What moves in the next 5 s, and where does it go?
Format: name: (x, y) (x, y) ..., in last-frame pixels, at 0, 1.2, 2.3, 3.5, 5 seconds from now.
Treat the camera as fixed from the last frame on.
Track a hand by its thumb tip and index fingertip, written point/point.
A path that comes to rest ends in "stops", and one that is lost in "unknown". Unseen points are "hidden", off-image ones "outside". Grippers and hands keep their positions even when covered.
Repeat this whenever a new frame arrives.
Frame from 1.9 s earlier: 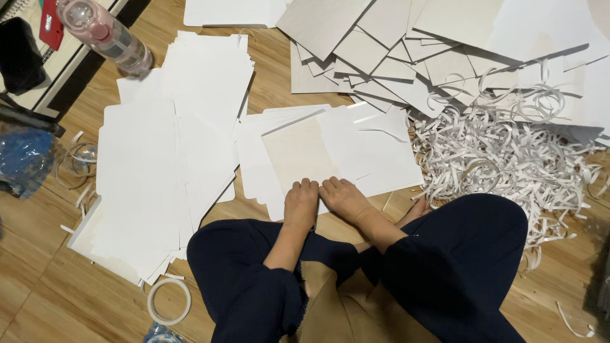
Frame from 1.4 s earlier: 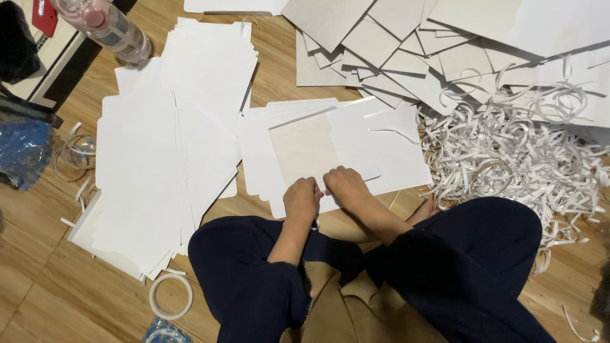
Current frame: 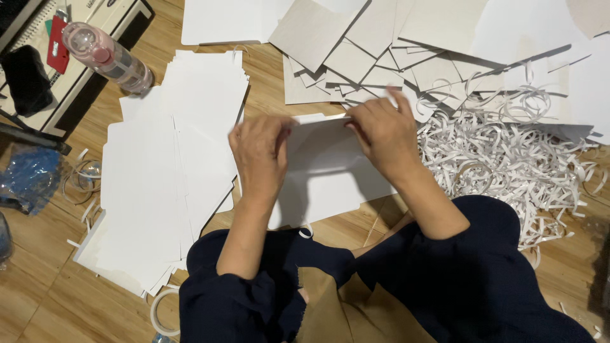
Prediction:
white die-cut cardboard envelope blank: (322, 143) (309, 169) stops
thin white tape backing strip: hidden hidden (337, 124) (418, 131) hidden
left hand: (285, 131)/(292, 126) (326, 212)/(328, 153) (322, 206)/(306, 144) stops
right hand: (347, 123)/(350, 113) (357, 164)/(365, 153) (320, 135)/(322, 138) (409, 141)/(432, 126) (334, 196)/(338, 197)

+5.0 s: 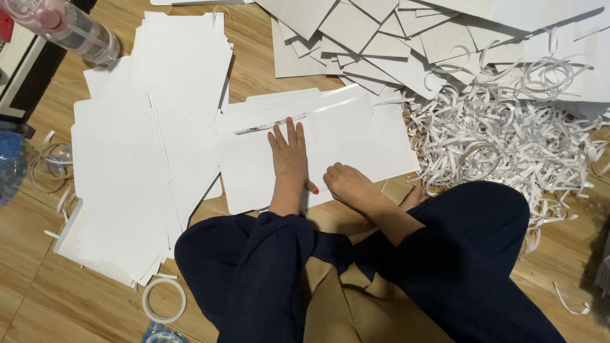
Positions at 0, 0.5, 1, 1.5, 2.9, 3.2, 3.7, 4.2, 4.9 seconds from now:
white die-cut cardboard envelope blank: (303, 151) (304, 152) (306, 152) (304, 153) (273, 162) (271, 164) (266, 164) stops
thin white tape backing strip: (332, 189) (331, 189) (330, 185) (549, 98) hidden hidden hidden hidden hidden
left hand: (314, 194)/(299, 126) (315, 194)/(299, 126) (308, 193)/(300, 126) (315, 194)/(300, 124) (266, 202)/(258, 147) (266, 204)/(250, 142) (267, 206)/(246, 141) (266, 210)/(248, 140) (253, 182)/(256, 137)
right hand: (330, 182)/(334, 183) (333, 190)/(333, 185) (332, 187)/(333, 186) (528, 123)/(535, 107) (286, 151)/(299, 120) (285, 154)/(298, 121) (278, 174)/(290, 132) (274, 177)/(278, 137) (277, 221)/(262, 197)

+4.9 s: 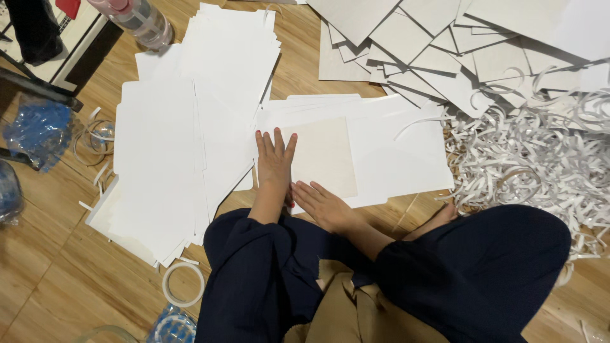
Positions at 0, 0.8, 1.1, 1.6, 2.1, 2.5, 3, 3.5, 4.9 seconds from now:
white die-cut cardboard envelope blank: (305, 162) (311, 158) (308, 161) (310, 177) (344, 152) (597, 13) stops
white die-cut cardboard envelope blank: (396, 155) (396, 155) (396, 155) (396, 155) (396, 155) (396, 155) (396, 155) (396, 155) (358, 165)
left hand: (284, 179)/(293, 135) (291, 183)/(300, 132) (291, 192)/(299, 133) (318, 192)/(331, 170) (345, 211)/(321, 176) (348, 214)/(333, 177) (348, 211)/(332, 174) (335, 206)/(315, 170) (362, 159)/(370, 168)
right hand: (303, 220)/(292, 195) (347, 133)/(358, 134) (347, 125)/(357, 126) (351, 191)/(362, 190) (394, 153)/(397, 149) (409, 148)/(411, 124) (464, 159)/(475, 157) (444, 152)/(441, 144) (409, 198)/(426, 148)

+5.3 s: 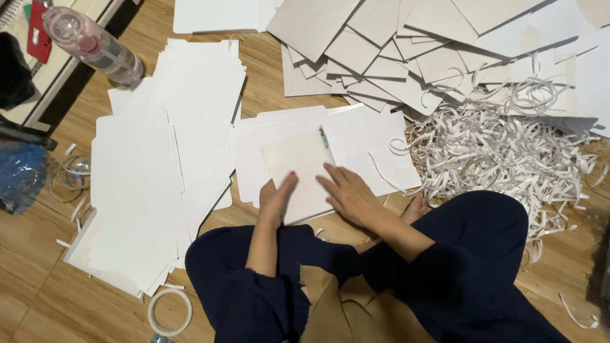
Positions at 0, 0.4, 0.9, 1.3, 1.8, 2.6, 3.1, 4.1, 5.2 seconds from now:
white die-cut cardboard envelope blank: (294, 179) (297, 171) (302, 174) (301, 172) (305, 174) (305, 176) (302, 176) (306, 172) (306, 177)
left hand: (292, 171)/(285, 168) (306, 173)/(292, 172) (308, 176)/(298, 176) (309, 178)/(298, 177) (316, 180)/(304, 180) (312, 180)/(298, 176) (312, 180)/(297, 176) (340, 200)/(338, 148) (345, 214)/(330, 178)
right hand: (329, 199)/(317, 176) (316, 168)/(325, 138) (320, 172)/(326, 141) (336, 192)/(329, 156) (337, 199)/(326, 163) (347, 205)/(331, 164) (345, 203)/(332, 152) (353, 181)/(362, 178) (356, 198)/(363, 201)

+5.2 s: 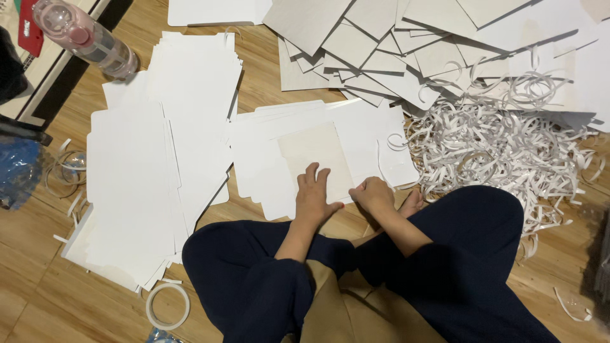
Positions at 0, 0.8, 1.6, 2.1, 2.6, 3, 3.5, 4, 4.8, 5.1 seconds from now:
white die-cut cardboard envelope blank: (303, 171) (290, 154) (292, 152) (316, 154) (318, 146) (317, 148) (314, 150) (319, 149) (297, 160) (308, 156)
left hand: (342, 208)/(327, 172) (313, 189)/(312, 193) (287, 179)/(285, 176) (279, 162)/(280, 157) (319, 186)/(313, 159) (311, 190)/(306, 189) (287, 196)/(279, 194) (298, 180)/(281, 174) (290, 167)/(277, 173) (305, 159)/(327, 160)
right hand: (353, 192)/(360, 195) (330, 194)/(337, 184) (346, 182)/(349, 179) (356, 141)/(357, 137) (315, 176)/(322, 176) (317, 187)/(322, 185) (356, 172)/(359, 169) (362, 176)/(359, 169) (346, 172)/(347, 148) (343, 137)/(321, 163)

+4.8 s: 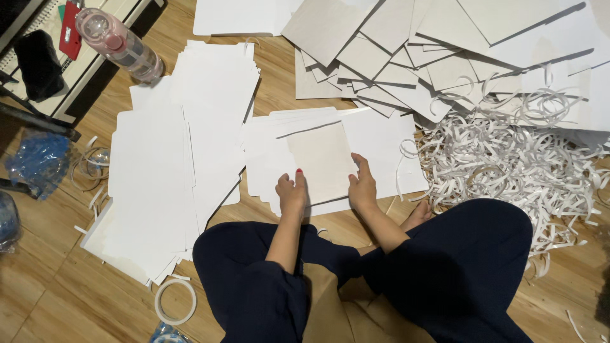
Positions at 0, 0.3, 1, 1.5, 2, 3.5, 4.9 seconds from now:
thin white tape backing strip: hidden hidden hidden (345, 124) (340, 123) (479, 111) hidden
left hand: (298, 171)/(285, 176) (313, 162)/(334, 165) (318, 198)/(312, 132) (319, 199)/(305, 137) stops
right hand: (352, 178)/(354, 155) (351, 143)/(329, 168) (358, 164)/(370, 143) (326, 138)/(326, 137) (322, 129)/(323, 130) (501, 122)/(497, 106) (331, 198)/(336, 198)

